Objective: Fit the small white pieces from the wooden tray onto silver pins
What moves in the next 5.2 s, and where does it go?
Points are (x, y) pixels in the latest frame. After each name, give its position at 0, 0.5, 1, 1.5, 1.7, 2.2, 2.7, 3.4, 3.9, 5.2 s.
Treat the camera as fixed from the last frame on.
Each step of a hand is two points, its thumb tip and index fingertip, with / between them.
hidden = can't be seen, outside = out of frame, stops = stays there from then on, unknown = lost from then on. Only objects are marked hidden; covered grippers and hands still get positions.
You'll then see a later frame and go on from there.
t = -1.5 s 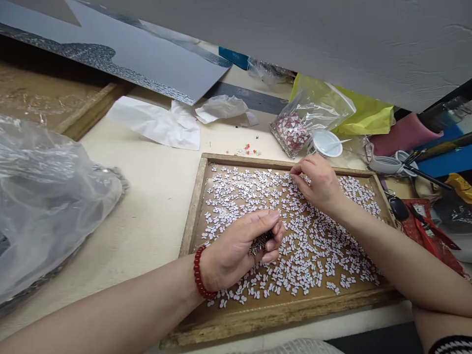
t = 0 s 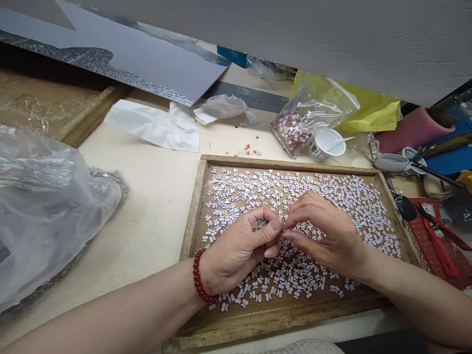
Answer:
bunch of silver pins: (260, 234) (258, 243) (259, 241) (258, 241) (258, 241) (258, 241) (263, 235) (264, 237) (261, 242) (260, 244)
right hand: (284, 235)/(286, 230) (296, 225)/(295, 228) (293, 183)/(292, 186) (291, 182)/(291, 186) (290, 181)/(290, 185) (291, 180)/(290, 184) (289, 223)/(287, 220) (292, 225)/(289, 225) (298, 175)/(297, 177) (296, 171)/(296, 176)

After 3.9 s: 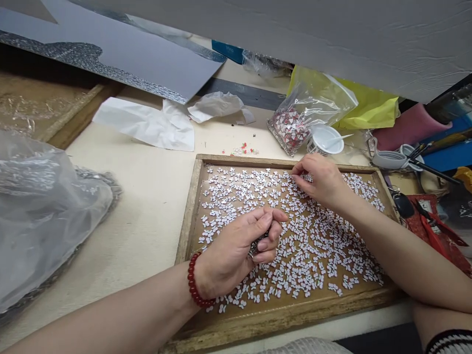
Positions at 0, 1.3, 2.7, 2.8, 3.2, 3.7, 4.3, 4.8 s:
bunch of silver pins: (258, 243) (257, 246) (260, 237) (261, 234) (261, 231) (257, 243) (256, 240) (259, 233)
left hand: (275, 214)/(283, 222) (278, 217)/(278, 233) (279, 220)/(275, 230) (282, 222)/(278, 231) (288, 233)/(278, 234) (276, 215)/(286, 221) (272, 210)/(279, 226) (267, 207)/(276, 205)
right hand: (296, 173)/(295, 176) (293, 170)/(293, 175) (284, 235)/(283, 228) (290, 230)/(286, 225) (288, 237)/(288, 239) (294, 181)/(294, 185) (292, 182)/(292, 182) (282, 225)/(274, 221)

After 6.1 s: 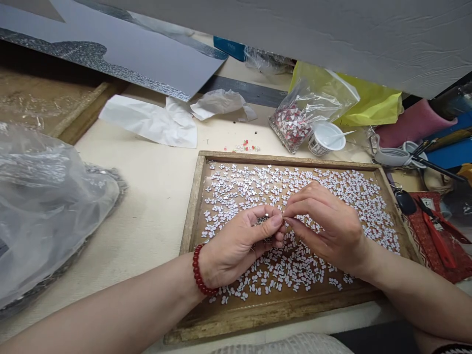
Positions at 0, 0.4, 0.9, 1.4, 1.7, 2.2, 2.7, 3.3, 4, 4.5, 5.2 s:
bunch of silver pins: (264, 228) (261, 224) (262, 223) (263, 228) (260, 243) (259, 238) (258, 238) (263, 234) (262, 239) (259, 242) (259, 226)
left hand: (285, 217)/(283, 225) (283, 217)/(279, 223) (286, 223)/(280, 224) (291, 229)/(285, 235) (284, 215)/(281, 235) (276, 207)/(275, 232) (276, 208)/(275, 231) (287, 217)/(281, 232) (281, 214)/(294, 221) (278, 211)/(277, 232) (262, 198)/(270, 210)
right hand: (290, 220)/(287, 220) (290, 224)/(280, 219) (285, 230)/(287, 229) (297, 227)/(296, 232) (304, 179)/(303, 184) (294, 169)/(294, 172) (291, 171)/(293, 172) (290, 229)/(288, 227) (302, 169)/(302, 174) (299, 170)/(299, 174) (280, 254)/(271, 243)

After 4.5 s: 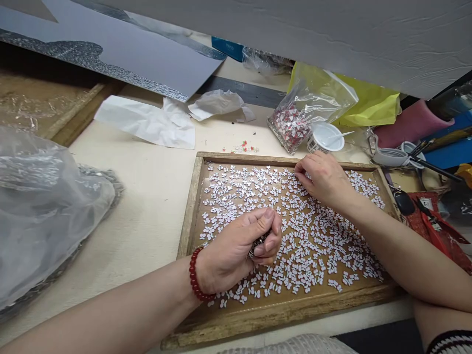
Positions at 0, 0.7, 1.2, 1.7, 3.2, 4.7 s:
bunch of silver pins: (257, 245) (258, 228) (259, 241) (262, 237) (261, 237) (259, 244)
left hand: (277, 213)/(276, 235) (261, 200)/(269, 212) (271, 212)/(283, 214) (265, 200)/(290, 226) (277, 215)/(291, 216) (281, 217)/(283, 236)
right hand: (298, 171)/(298, 175) (279, 257)/(270, 245) (276, 239)/(272, 240) (294, 234)/(282, 227) (309, 170)/(307, 174) (299, 165)/(298, 170)

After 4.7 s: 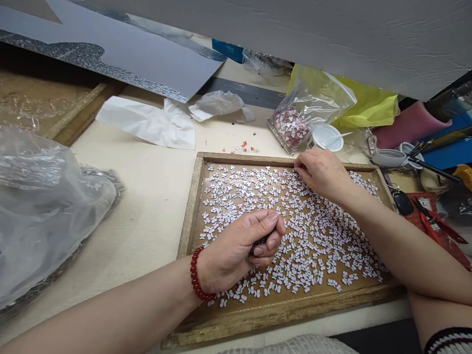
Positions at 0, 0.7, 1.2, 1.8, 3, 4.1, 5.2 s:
bunch of silver pins: (259, 243) (258, 230) (265, 238) (263, 239) (263, 233) (256, 249) (260, 239)
left hand: (281, 217)/(283, 235) (267, 203)/(273, 205) (280, 215)/(291, 214) (287, 225)/(285, 228) (289, 228)/(286, 230) (281, 215)/(286, 237) (277, 213)/(282, 227)
right hand: (299, 165)/(298, 170) (280, 240)/(270, 227) (287, 221)/(284, 223) (291, 227)/(286, 228) (290, 229)/(286, 226) (289, 183)/(289, 187) (292, 190)/(290, 191)

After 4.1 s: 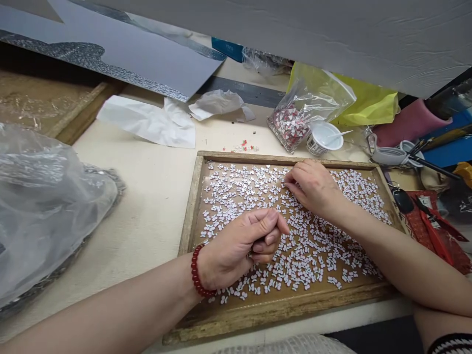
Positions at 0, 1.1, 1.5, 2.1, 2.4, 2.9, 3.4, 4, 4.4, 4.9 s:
bunch of silver pins: (256, 246) (260, 237) (256, 230) (262, 230) (263, 227) (266, 242) (265, 228) (259, 243) (259, 243) (263, 228)
left hand: (280, 213)/(286, 234) (276, 210)/(281, 224) (266, 207)/(273, 201) (286, 220)/(285, 227) (288, 224)/(283, 230) (284, 219)/(286, 230) (291, 231)/(288, 229) (283, 216)/(278, 229) (282, 212)/(276, 234) (288, 219)/(280, 231)
right hand: (289, 181)/(289, 185) (291, 188)/(290, 189) (272, 232)/(264, 227) (289, 220)/(291, 224) (293, 229)/(290, 229) (294, 240)/(289, 245) (297, 179)/(297, 183) (297, 178)/(297, 182) (296, 178)/(297, 182) (288, 230)/(289, 226)

